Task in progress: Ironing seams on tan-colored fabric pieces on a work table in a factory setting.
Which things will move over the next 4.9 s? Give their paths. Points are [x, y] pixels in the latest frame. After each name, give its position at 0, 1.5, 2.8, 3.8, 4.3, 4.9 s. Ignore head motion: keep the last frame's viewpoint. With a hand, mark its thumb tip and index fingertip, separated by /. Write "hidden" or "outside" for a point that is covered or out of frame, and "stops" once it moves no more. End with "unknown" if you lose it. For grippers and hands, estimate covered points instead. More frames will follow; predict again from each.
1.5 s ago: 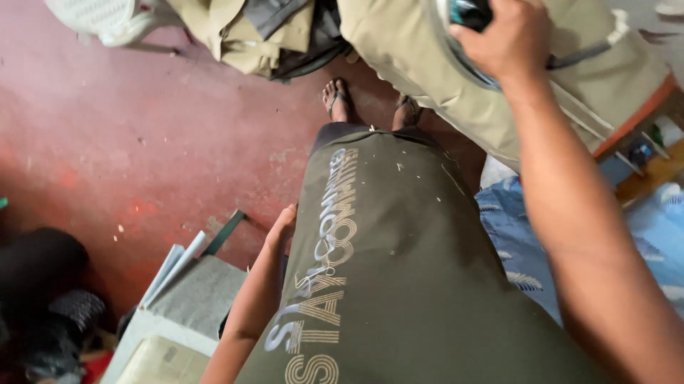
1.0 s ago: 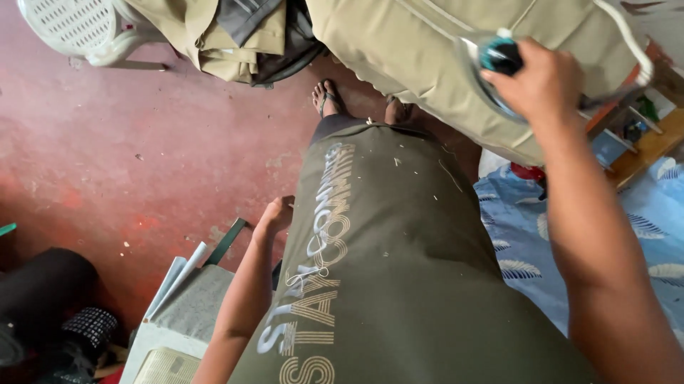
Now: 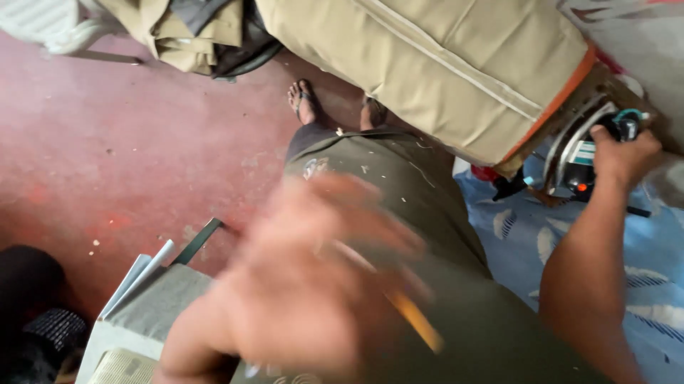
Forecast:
black and teal clothes iron: [586, 156] [589, 136] stops
red spray bottle with black nozzle: [494, 177] [504, 174] [411, 51] [342, 8] [477, 149] [415, 70]
tan fabric piece with long seam: [433, 59] [419, 15] [411, 0] outside [437, 31] [438, 15]
cigarette: [393, 297] [377, 349] stops
left hand: [355, 255]/[391, 299] [444, 90]/[501, 20] outside outside [392, 82]/[424, 18] [337, 10]/outside
right hand: [594, 122]/[625, 128] [501, 170]/[504, 168] outside/[402, 14] outside [489, 103]/[484, 108] [383, 14]/[398, 37]

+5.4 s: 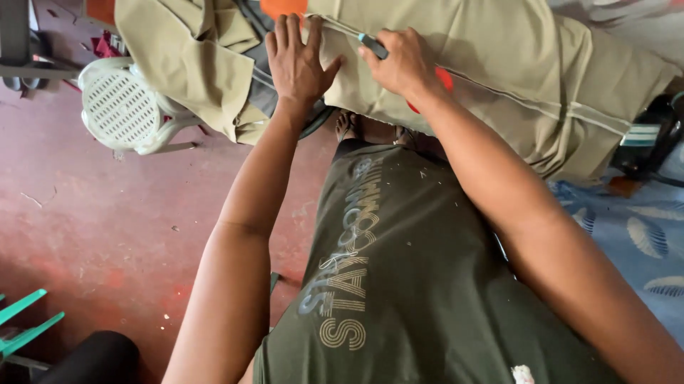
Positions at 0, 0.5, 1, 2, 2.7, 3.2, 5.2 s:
red spray bottle with black nozzle: [415, 79] [392, 70] [487, 148] [581, 191] [589, 185] [603, 191] [603, 191]
tan fabric piece with long seam: [470, 85] [479, 77] [489, 72] [470, 73] [486, 70] [471, 70] [403, 25]
left hand: [341, 58]/[314, 19] [288, 81]/[275, 90] [417, 118]/[419, 89] [434, 126]/[441, 106] [512, 133]/[515, 120] [548, 127]/[540, 124] unknown
right hand: [361, 47]/[383, 58] [340, 34]/[358, 49] [474, 103]/[481, 113] [602, 188]/[599, 193] [586, 183]/[597, 189] [578, 127]/[590, 126] [612, 140]/[601, 130]

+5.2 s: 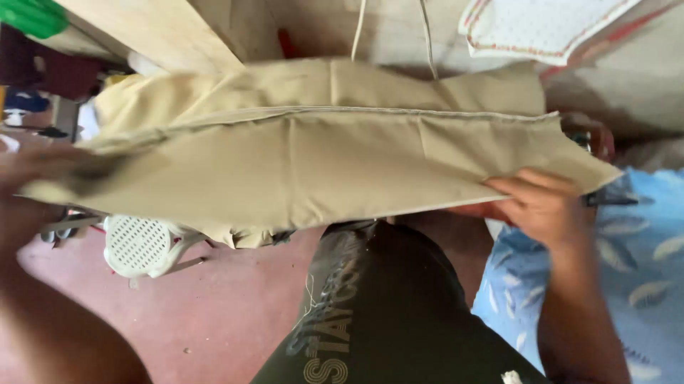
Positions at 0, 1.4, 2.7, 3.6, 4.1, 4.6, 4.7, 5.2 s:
black and teal clothes iron: [579, 141] [579, 141] [624, 161] [569, 177] [566, 180] [562, 181] [564, 181] [550, 180]
tan fabric piece with long seam: [321, 144] [367, 152] [368, 160] stops
right hand: [500, 185]/[488, 180] [444, 218]/[454, 187] [589, 148]/[589, 142] [520, 188]/[515, 169] [516, 191]/[512, 173] [516, 191]/[515, 171] [515, 192]/[515, 174] [499, 189]/[501, 171]

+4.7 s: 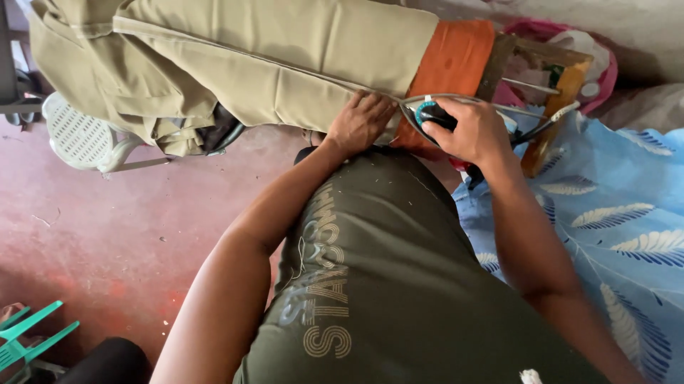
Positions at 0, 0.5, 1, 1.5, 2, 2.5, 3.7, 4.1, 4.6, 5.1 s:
black and teal clothes iron: [451, 121] [431, 117] [393, 105] [362, 98] [337, 87] [375, 100] [345, 90] [317, 75] [290, 63] [343, 90]
left hand: [388, 120]/[393, 108] [369, 113]/[374, 106] [332, 100]/[340, 88] [293, 86]/[300, 73] [227, 51]/[214, 38] [222, 37]/[161, 21] [240, 43]/[157, 18] [237, 39]/[154, 13] [228, 36]/[149, 11] [208, 34]/[138, 11]
right hand: [427, 127]/[433, 103] [404, 120]/[411, 98] [376, 106]/[379, 82] [346, 99]/[356, 80] [307, 94]/[327, 68] [351, 103]/[370, 82] [332, 96]/[347, 85] [301, 81]/[310, 62] [266, 74]/[276, 47] [324, 94]/[339, 70]

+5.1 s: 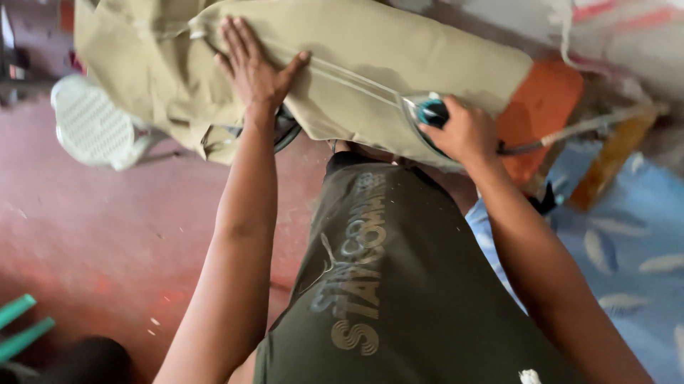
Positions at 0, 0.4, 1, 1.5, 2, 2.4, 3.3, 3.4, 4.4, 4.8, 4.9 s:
black and teal clothes iron: [445, 124] [380, 91] [308, 60] [329, 67] [388, 80] [368, 77] [295, 50] [292, 48] [301, 54] [350, 75] [379, 87]
cigarette: [529, 377] [529, 377] [529, 377] [529, 377] hidden hidden [303, 268] [323, 281] [314, 277] [320, 267] [306, 252]
left hand: [307, 51]/[234, 19] [265, 36]/[230, 10] [252, 109]/[246, 111] [336, 251]/[335, 263] outside outside [299, 274]/[290, 290] [319, 281]/[311, 297] [315, 283]/[307, 277] [321, 273]/[316, 267] [309, 259]/[304, 253]
right hand: [422, 125]/[441, 103] [363, 93]/[381, 79] [278, 54]/[300, 38] [290, 48]/[316, 38] [358, 61]/[383, 51] [342, 56]/[364, 51] [261, 42]/[271, 17] [268, 46]/[267, 15] [273, 49]/[279, 19] [330, 76]/[343, 50] [363, 88]/[376, 63]

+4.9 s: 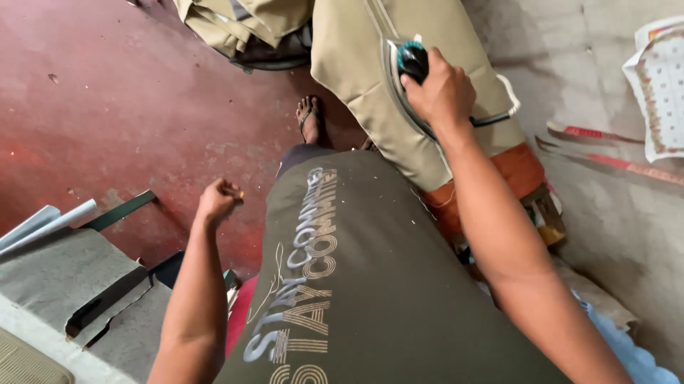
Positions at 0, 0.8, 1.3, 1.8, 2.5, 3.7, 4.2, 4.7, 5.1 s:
black and teal clothes iron: [417, 85] [429, 87] [388, 49] [423, 98] [465, 158] [454, 148] [423, 110] [469, 181] [453, 148]
cigarette: [236, 194] [220, 223] [216, 209] [226, 210] [241, 202] [227, 214] [276, 193] hidden hidden
left hand: [239, 202]/[236, 193] [227, 231]/[222, 221] [222, 217]/[216, 207] [229, 218]/[225, 209] [244, 211]/[239, 203] [230, 221]/[225, 213] [273, 201]/[277, 196] outside outside
right hand: [404, 76]/[429, 63] [417, 80]/[443, 76] [387, 26]/[407, 15] unknown

